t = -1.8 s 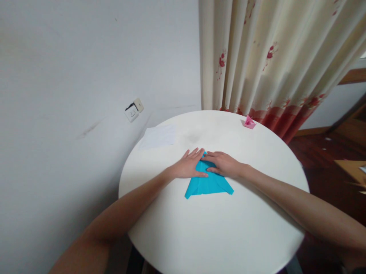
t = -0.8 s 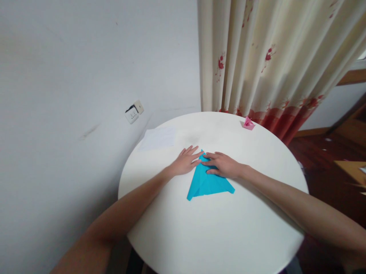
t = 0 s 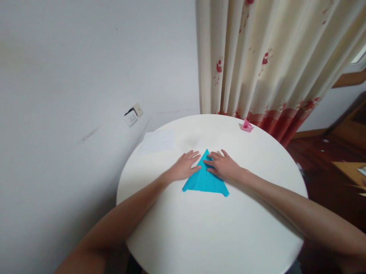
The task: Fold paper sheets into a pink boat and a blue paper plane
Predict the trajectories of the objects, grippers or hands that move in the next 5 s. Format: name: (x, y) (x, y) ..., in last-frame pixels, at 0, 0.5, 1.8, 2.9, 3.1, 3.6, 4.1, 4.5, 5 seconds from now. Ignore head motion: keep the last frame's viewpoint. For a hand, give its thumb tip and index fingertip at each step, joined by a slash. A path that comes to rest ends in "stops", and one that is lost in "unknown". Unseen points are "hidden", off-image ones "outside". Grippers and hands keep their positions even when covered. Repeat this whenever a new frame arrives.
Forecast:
blue paper plane: (206, 178) (201, 166) (199, 155) (200, 157) (201, 157) (197, 155) (192, 160) stops
left hand: (202, 167)/(203, 156) (208, 176)/(208, 160) (209, 177)/(213, 164) (207, 184)/(213, 166) (207, 183)/(213, 166) (208, 177)/(212, 164) (205, 164)/(207, 164) (206, 170)/(209, 161) (206, 173)/(208, 157)
right hand: (208, 170)/(204, 163) (213, 163)/(215, 161) (219, 157)/(217, 156) (220, 151)/(217, 151) (215, 158)/(215, 159) (215, 162)/(214, 163) (211, 162)/(208, 163) (206, 171)/(206, 160) (202, 172)/(207, 155)

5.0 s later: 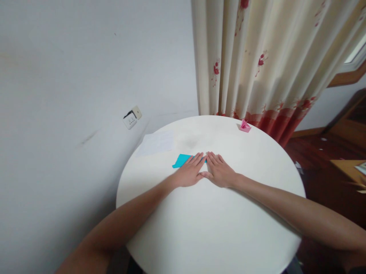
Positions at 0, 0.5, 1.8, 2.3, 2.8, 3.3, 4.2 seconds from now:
left hand: (206, 174)/(207, 158) (205, 173)/(206, 159) (203, 168)/(195, 155) (202, 169)/(201, 156) (203, 171)/(204, 157) (205, 171)/(205, 158) (204, 169)/(201, 157)
right hand: (201, 173)/(206, 156) (197, 179)/(203, 161) (200, 171)/(206, 156) (199, 170)/(203, 157) (200, 170)/(205, 156) (206, 165)/(205, 154) (204, 168)/(205, 156)

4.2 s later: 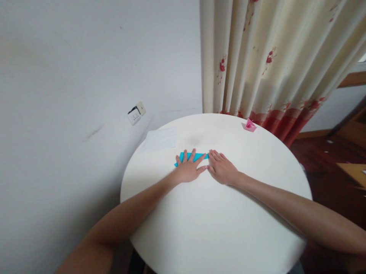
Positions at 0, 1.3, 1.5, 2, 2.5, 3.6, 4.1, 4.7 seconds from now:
right hand: (208, 166)/(209, 154) (207, 165)/(212, 152) (211, 162)/(219, 150) (207, 167)/(208, 154) (208, 166)/(212, 153) (208, 165)/(210, 154) (205, 169)/(206, 156) (213, 165)/(211, 154)

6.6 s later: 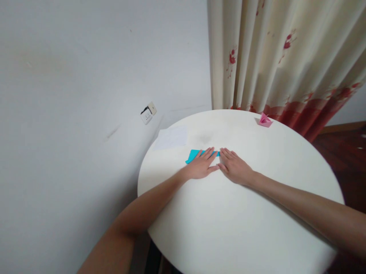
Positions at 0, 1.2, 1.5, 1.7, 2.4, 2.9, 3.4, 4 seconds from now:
right hand: (219, 164)/(220, 152) (219, 164)/(222, 151) (219, 165)/(219, 152) (219, 166)/(218, 153) (219, 166)/(216, 154) (218, 168)/(213, 155) (218, 168)/(213, 155) (217, 167)/(216, 152)

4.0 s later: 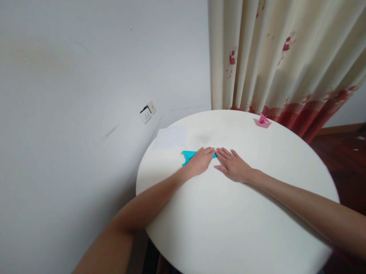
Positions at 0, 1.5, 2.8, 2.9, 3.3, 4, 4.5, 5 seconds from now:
left hand: (211, 159)/(217, 152) (218, 165)/(221, 153) stops
right hand: (215, 167)/(215, 152) (215, 166)/(222, 151) unknown

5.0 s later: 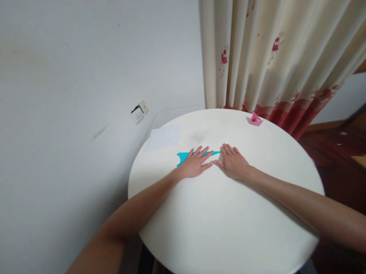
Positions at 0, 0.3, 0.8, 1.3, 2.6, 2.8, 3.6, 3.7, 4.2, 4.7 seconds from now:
right hand: (214, 160)/(221, 147) (213, 161)/(220, 147) (212, 163)/(219, 149) (213, 161)/(220, 147) (210, 163)/(214, 149) stops

